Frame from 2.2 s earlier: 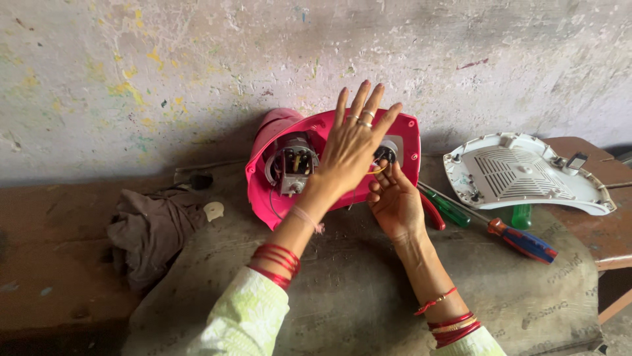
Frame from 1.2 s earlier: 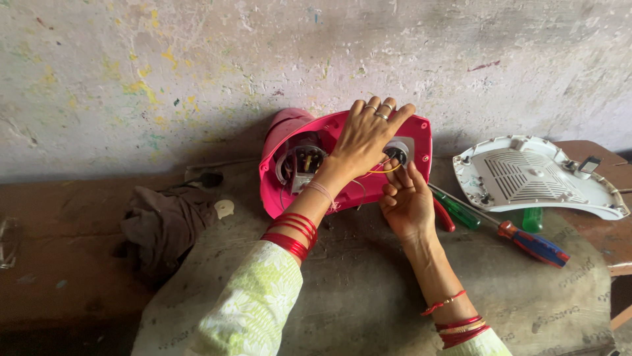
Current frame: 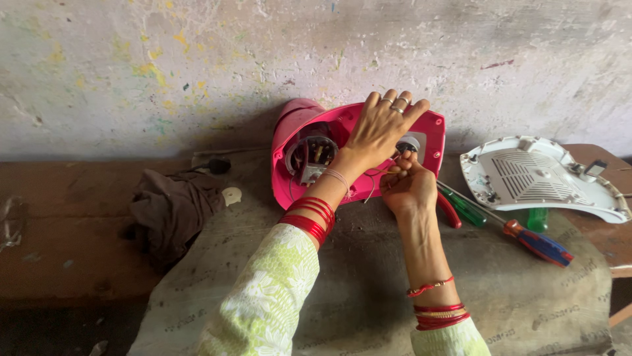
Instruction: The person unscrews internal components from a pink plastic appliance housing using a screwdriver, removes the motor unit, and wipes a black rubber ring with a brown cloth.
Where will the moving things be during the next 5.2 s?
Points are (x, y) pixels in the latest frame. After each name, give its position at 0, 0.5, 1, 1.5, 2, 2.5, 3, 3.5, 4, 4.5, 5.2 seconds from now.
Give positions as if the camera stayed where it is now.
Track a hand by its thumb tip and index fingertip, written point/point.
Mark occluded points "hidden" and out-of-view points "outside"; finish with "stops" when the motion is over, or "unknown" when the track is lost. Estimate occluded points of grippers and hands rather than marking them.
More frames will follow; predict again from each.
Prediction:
yellow wire: (392, 172) (393, 170) (394, 168) (395, 166) (399, 158) (401, 158) (400, 156) (404, 158) (402, 158) (397, 161) (402, 143)
left hand: (396, 120)/(422, 101) (399, 141)/(427, 101) (398, 147)/(427, 104) (400, 154)/(427, 99) (405, 139)/(430, 96) (406, 130)/(429, 99) (403, 143)/(427, 99) (402, 145)/(422, 103) (402, 146)/(426, 100) (396, 146)/(422, 103) (394, 128)/(414, 94)
right hand: (413, 155)/(409, 157) (415, 158)/(412, 164) (417, 158)/(411, 166) (420, 177)/(417, 169) (408, 159)/(403, 154) (407, 153)/(403, 150) (407, 151)/(402, 152) (410, 148)/(399, 154) (406, 149)/(392, 156) (406, 149)/(396, 159) (390, 182)/(377, 186)

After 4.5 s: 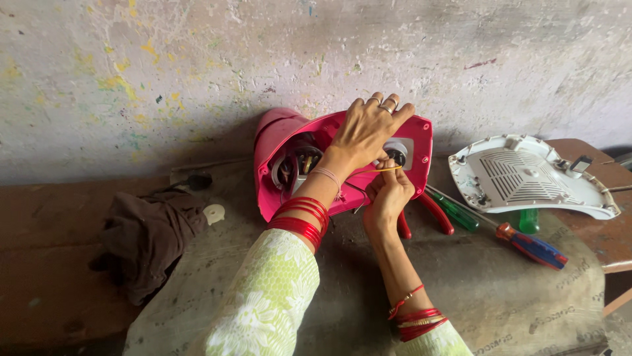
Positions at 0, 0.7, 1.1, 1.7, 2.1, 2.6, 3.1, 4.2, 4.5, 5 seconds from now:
round pink plastic cap: (278, 117) (268, 124) stops
yellow wire: (383, 169) (388, 151) (388, 151) (388, 151) (380, 154) (378, 171) (378, 169) stops
left hand: (382, 154)/(405, 110) (379, 135)/(396, 100) (377, 140)/(392, 99) (380, 142)/(392, 96) (378, 134)/(393, 97) (386, 143)/(394, 96) (388, 143)/(393, 96) (382, 143)/(394, 98) (377, 132)/(392, 98) (381, 130)/(393, 98)
right hand: (392, 157)/(382, 167) (377, 192)/(364, 196) (376, 192)/(361, 192) (396, 170)/(395, 157) (400, 149)/(391, 148) (401, 151)/(395, 154) (401, 149)/(393, 153) (401, 155)/(388, 154) (404, 150)/(391, 150) (401, 145)/(392, 147)

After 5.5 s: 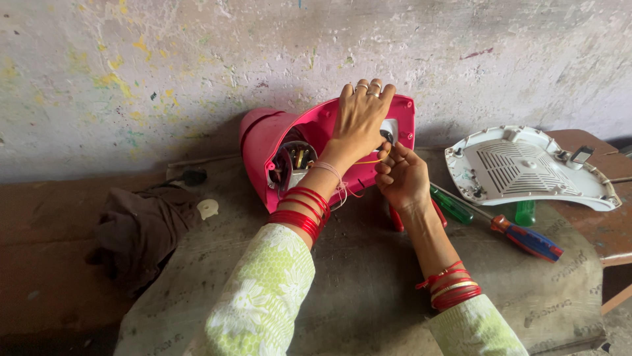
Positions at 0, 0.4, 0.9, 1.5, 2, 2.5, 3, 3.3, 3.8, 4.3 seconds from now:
round pink plastic cap: (257, 119) (258, 120) (257, 120) (257, 119) (256, 120) (256, 120) (257, 119) (249, 125) (248, 127) (244, 136)
yellow wire: (373, 161) (377, 161) (374, 162) (371, 164) (369, 164) (374, 164) hidden hidden hidden (337, 184)
left hand: (379, 137)/(386, 91) (380, 135)/(387, 95) (379, 139)/(385, 95) (373, 116)/(386, 92) (374, 109)/(386, 91) (378, 112)/(385, 95) (373, 108)/(387, 88) (370, 119)/(384, 90) (364, 115)/(378, 91) (330, 89)/(317, 98)
right hand: (400, 145)/(388, 147) (397, 141)/(389, 146) (396, 145)/(388, 146) (397, 144)/(388, 148) (397, 140)/(388, 147) (397, 145)/(389, 143) (394, 143)/(393, 147) (380, 147)/(380, 160) (396, 154)/(379, 157) (384, 155)/(394, 148)

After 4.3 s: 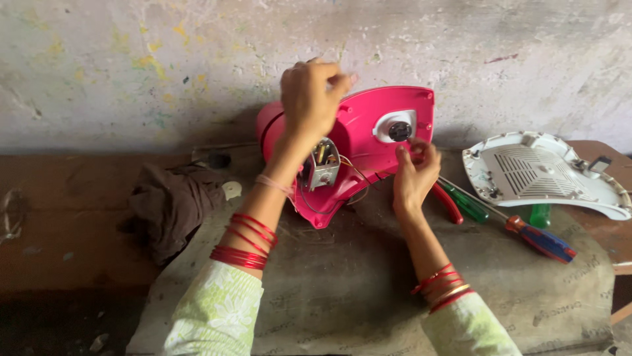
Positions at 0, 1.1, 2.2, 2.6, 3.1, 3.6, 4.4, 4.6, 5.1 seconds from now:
left hand: (355, 78)/(341, 87) (278, 114)/(275, 105) (268, 115)/(267, 118) (266, 116)/(272, 122) (261, 113)/(283, 111) (261, 115)/(273, 111) (256, 114)/(271, 113) (254, 115)/(273, 115) (233, 117)/(261, 114)
right hand: (399, 148)/(409, 142) (390, 138)/(400, 121) (313, 176)/(335, 131) (293, 170)/(330, 128) (300, 172)/(326, 129) (304, 173)/(326, 131) (337, 156)/(342, 127) (346, 146)/(346, 130) (359, 146)/(353, 148)

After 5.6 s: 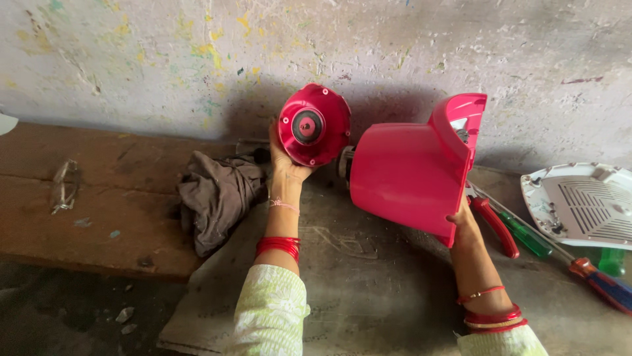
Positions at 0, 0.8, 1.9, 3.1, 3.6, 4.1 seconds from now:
pink plastic appliance housing: (420, 170) (424, 177) (429, 184) stops
right hand: (426, 189)/(417, 154) (428, 181)/(421, 151) (436, 195)/(431, 167) (441, 207)/(437, 183) (444, 216)/(440, 195) (443, 217)/(438, 199)

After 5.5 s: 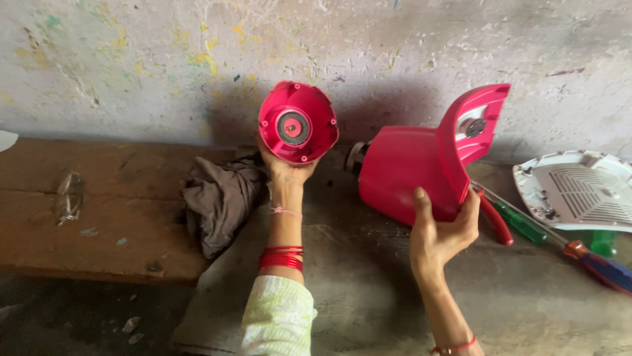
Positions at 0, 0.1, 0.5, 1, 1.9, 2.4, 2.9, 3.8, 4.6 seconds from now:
round pink plastic cap: (297, 123) (298, 123) (300, 120) (307, 121) (313, 121) (317, 123) (313, 121) (298, 128) (288, 129)
black rubber ring: (292, 128) (292, 127) (295, 124) (302, 123) (301, 123) (306, 125) (305, 123) (317, 141) hidden
left hand: (255, 127)/(291, 111) (256, 127)/(290, 111) (259, 122)/(293, 107) (264, 120)/(301, 106) (267, 120)/(299, 115) (269, 118)/(302, 110) (269, 119)/(302, 112) (255, 126)/(286, 116) (246, 135)/(279, 119)
right hand: (420, 187)/(452, 178) (417, 178)/(448, 171) (422, 176)/(451, 162) (400, 198)/(415, 190) (300, 146)/(306, 125) (304, 147)/(311, 129) (314, 132)/(315, 122) (332, 133)/(331, 122) (321, 160)/(316, 160)

